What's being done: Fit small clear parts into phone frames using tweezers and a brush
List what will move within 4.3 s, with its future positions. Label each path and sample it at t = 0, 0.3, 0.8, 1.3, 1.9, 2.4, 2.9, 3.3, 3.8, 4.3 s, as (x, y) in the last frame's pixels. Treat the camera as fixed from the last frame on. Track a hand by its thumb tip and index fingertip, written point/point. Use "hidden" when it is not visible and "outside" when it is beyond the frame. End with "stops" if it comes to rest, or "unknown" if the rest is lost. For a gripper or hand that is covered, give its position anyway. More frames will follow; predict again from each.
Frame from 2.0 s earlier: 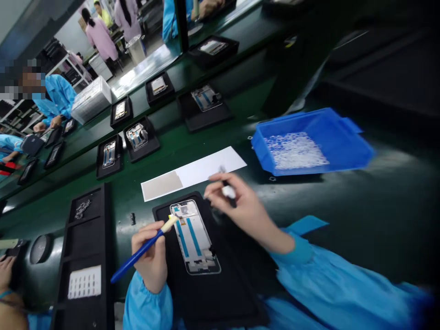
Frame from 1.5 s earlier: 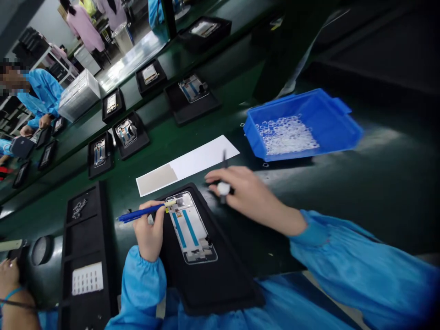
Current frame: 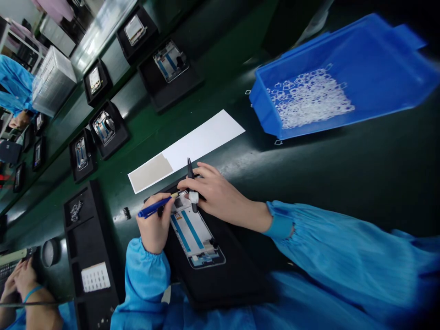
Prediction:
blue pen-shaped brush with yellow tip: (158, 205) (171, 208) (183, 216) (190, 214) (177, 178) (151, 177) (169, 185) (170, 185) (170, 185) (179, 186)
black tweezers with white wrap: (192, 188) (192, 189) (195, 188) (211, 151) (177, 148) (202, 167) (200, 183) stops
left hand: (170, 199)/(169, 197) (178, 198)/(177, 197) (166, 210)/(172, 201) (171, 207)/(176, 194) (171, 182)/(171, 168) (158, 178)/(162, 176) (173, 190)/(174, 196) (173, 191)/(174, 195) stops
right hand: (192, 189)/(179, 190) (196, 189)/(178, 192) (192, 189)/(180, 193) (193, 151)/(189, 154) (167, 152)/(174, 153) (180, 166)/(193, 170) (181, 186)/(191, 190) (183, 186)/(192, 190) (181, 185)/(190, 188) (184, 186)/(194, 191)

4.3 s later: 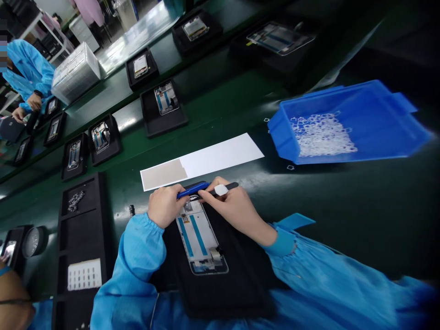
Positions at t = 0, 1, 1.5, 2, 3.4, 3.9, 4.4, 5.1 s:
blue pen-shaped brush with yellow tip: (190, 191) (158, 236) (128, 267) hidden outside (131, 221) (127, 216) (166, 251)
black tweezers with white wrap: (220, 190) (235, 192) (254, 187) (215, 188) (253, 160) (219, 181) (220, 180) (203, 213)
black tray with phone frame: (206, 250) (206, 250) (182, 235) hidden (107, 138) stops
black tray with phone frame: (104, 138) (104, 138) (104, 138) hidden (183, 251) (210, 253) stops
left hand: (185, 197)/(183, 197) (164, 233)/(163, 219) (144, 257)/(130, 231) unknown
right hand: (200, 191)/(208, 198) (213, 187)/(214, 191) (228, 180)/(224, 178) (202, 184)/(197, 187) (248, 154)/(226, 154) (209, 187)/(201, 175) (207, 187)/(201, 174) (184, 221)/(180, 204)

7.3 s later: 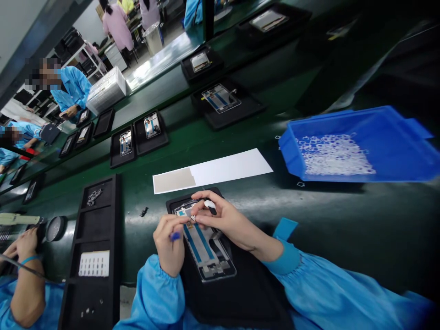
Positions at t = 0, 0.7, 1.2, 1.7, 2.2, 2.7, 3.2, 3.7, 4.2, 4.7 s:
blue pen-shaped brush with yellow tip: (175, 237) (157, 238) (161, 228) (159, 223) (162, 219) (155, 219) (163, 209) (167, 207) (174, 208) (182, 211)
black tweezers with white wrap: (209, 204) (206, 213) (210, 205) (219, 209) (213, 209) (246, 200) (369, 161) (205, 198) (208, 200) (208, 201)
left hand: (178, 224)/(186, 221) (165, 225)/(182, 235) (177, 221)/(175, 222) (175, 218)/(168, 221) (172, 216)/(165, 216) (168, 213)/(161, 217) (177, 206)/(174, 206) (181, 204)/(177, 204) (187, 205)/(183, 204) (193, 205)/(189, 204)
right hand: (193, 216)/(191, 199) (191, 225)/(186, 203) (195, 214)/(190, 197) (199, 216)/(196, 204) (199, 220)/(194, 202) (230, 201)/(229, 183) (297, 175)/(292, 163) (209, 204)/(194, 199) stops

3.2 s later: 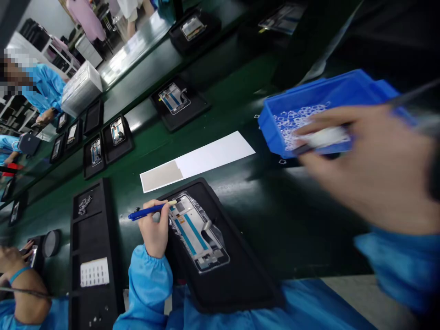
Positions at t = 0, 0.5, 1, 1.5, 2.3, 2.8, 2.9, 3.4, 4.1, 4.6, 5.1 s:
blue pen-shaped brush with yellow tip: (152, 210) (156, 207) (162, 207) (170, 209) (171, 210) (164, 221) (164, 223) (165, 221) (163, 221) (169, 220) (168, 218)
black tweezers with white wrap: (337, 134) (192, 191) (195, 193) stops
left hand: (165, 204)/(162, 204) (169, 202)/(166, 202) (175, 202)/(171, 202) (180, 202)/(177, 201) (181, 203)/(178, 203) (176, 207)/(175, 208) (178, 208)/(176, 209) (178, 208)/(177, 209) (177, 208)/(176, 210) (180, 208)/(180, 209) (180, 206)/(179, 207)
right hand: (273, 157)/(267, 145) (197, 197)/(182, 194) (199, 199)/(184, 196) stops

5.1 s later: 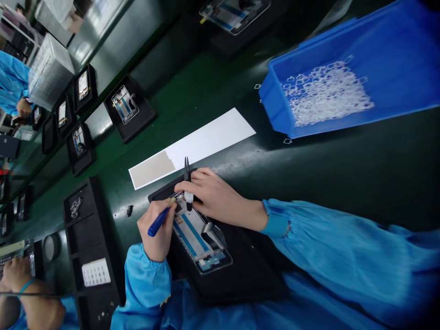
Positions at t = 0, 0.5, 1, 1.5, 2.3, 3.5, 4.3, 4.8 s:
blue pen-shaped brush with yellow tip: (160, 219) (181, 218) (186, 216) (151, 187) (86, 165) (87, 152) (90, 148) (91, 143)
black tweezers with white wrap: (188, 188) (188, 188) (188, 188) (199, 184) (196, 173) stops
black tray with phone frame: (80, 148) (80, 148) (80, 148) (80, 148) (56, 164) (97, 132) (101, 130) (101, 124)
left hand: (172, 204)/(172, 205) (163, 216)/(170, 204) (167, 213)/(174, 201) (141, 192)/(149, 179) (88, 173)/(83, 171) (94, 148)/(99, 154) (95, 144)/(100, 150) (99, 143)/(98, 146)
right hand: (193, 192)/(177, 193) (194, 192)/(178, 193) (195, 193)/(178, 194) (191, 183)/(180, 184) (184, 172)/(171, 168) (182, 175)/(170, 173) stops

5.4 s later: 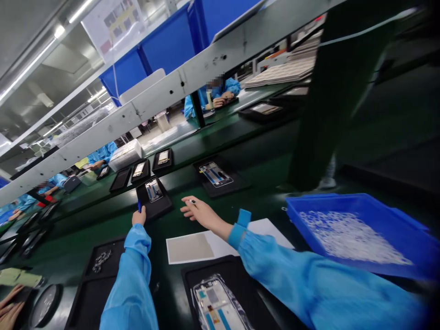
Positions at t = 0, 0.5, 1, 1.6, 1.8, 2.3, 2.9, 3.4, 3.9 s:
blue pen-shaped brush with yellow tip: (140, 206) (140, 203) (191, 181) (189, 189) (180, 193) (105, 255) (73, 299) (203, 324) (214, 259)
black tweezers with white wrap: (193, 203) (178, 198) (240, 173) (234, 177) (235, 177) (290, 265) (251, 276) (235, 233) (224, 233)
black tray with phone frame: (154, 197) (157, 192) (208, 171) (210, 177) (203, 182) (138, 223) (112, 259) (116, 258) (116, 258)
left hand: (145, 209)/(141, 209) (148, 203)/(147, 205) (198, 180)/(194, 181) (198, 185)/(197, 191) (191, 190)/(189, 195) (117, 259)/(113, 264) (88, 297)/(85, 294) (190, 309)/(196, 294) (209, 261)/(209, 251)
right hand: (185, 201)/(181, 203) (171, 196)/(173, 194) (230, 172)/(233, 171) (229, 174)/(231, 173) (224, 174)/(227, 176) (266, 249)/(249, 241) (229, 270)/(228, 274) (217, 232)/(221, 239) (213, 234)/(219, 238)

